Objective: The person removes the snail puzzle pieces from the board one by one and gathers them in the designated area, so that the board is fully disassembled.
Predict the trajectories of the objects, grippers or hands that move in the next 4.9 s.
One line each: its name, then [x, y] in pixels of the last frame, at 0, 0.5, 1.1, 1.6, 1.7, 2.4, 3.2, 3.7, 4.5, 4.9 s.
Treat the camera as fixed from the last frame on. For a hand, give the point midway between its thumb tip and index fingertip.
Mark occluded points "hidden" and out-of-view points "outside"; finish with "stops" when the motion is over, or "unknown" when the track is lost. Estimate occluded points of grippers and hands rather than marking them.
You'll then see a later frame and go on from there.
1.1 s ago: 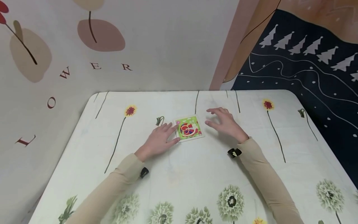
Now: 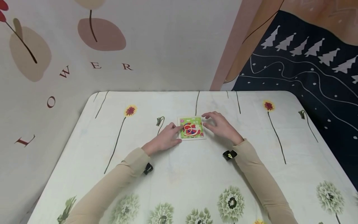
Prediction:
right hand: [198, 120] [193, 122] [183, 121] [177, 119] [177, 119] [178, 118] [178, 120] [178, 119] [181, 118] [186, 116]

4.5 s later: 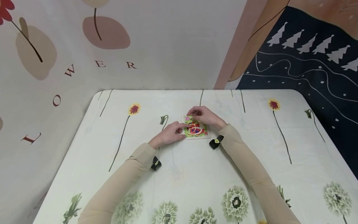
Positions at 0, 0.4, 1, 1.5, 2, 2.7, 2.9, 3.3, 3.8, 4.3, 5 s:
green puzzle piece with pink flower: [189, 119] [193, 118] [209, 119] [221, 117] [225, 117] stops
right hand: [185, 117] [190, 115] [206, 114] [218, 113] [222, 113] [221, 113] [221, 113] [221, 113] [216, 115] [209, 116] [196, 116]

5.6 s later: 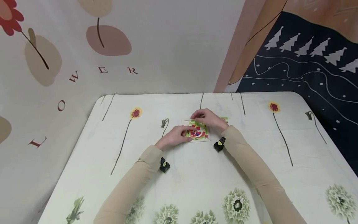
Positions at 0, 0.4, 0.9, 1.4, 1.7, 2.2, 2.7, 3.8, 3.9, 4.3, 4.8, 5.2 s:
green puzzle edge piece: [195, 123] [195, 124] [195, 123] [194, 123] [194, 122] [195, 122] [199, 122] [218, 118] [220, 118] [225, 117] [233, 118] [233, 119]
right hand: [188, 119] [187, 122] [187, 122] [188, 121] [190, 120] [191, 119] [194, 120] [214, 115] [216, 115] [222, 114] [228, 113] [229, 116]

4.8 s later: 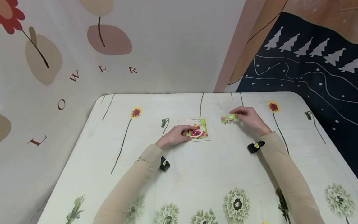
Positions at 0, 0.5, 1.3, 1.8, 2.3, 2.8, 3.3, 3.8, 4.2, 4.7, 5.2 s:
right hand: [228, 113] [229, 115] [229, 116] [229, 116] [230, 117] [228, 115] [222, 115] [212, 115] [203, 116] [195, 119] [196, 122]

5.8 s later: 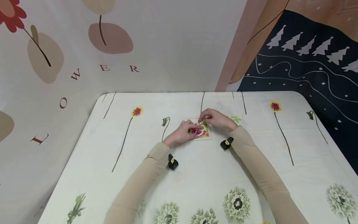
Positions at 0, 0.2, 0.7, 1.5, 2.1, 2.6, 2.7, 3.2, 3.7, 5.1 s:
light green puzzle corner piece: [204, 123] [204, 122] [204, 122] [210, 121] [221, 121] [228, 119] [229, 119] [238, 118] [242, 118] [243, 120]
right hand: [196, 121] [197, 121] [199, 117] [207, 117] [217, 116] [224, 115] [226, 115] [234, 113] [238, 114] [240, 116]

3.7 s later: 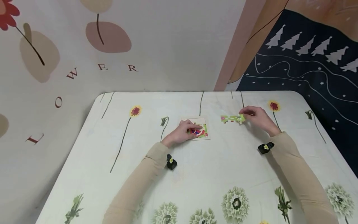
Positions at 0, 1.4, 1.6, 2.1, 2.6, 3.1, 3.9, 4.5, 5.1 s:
right hand: [237, 114] [239, 115] [239, 114] [231, 115] [217, 119] [208, 124] [201, 125] stops

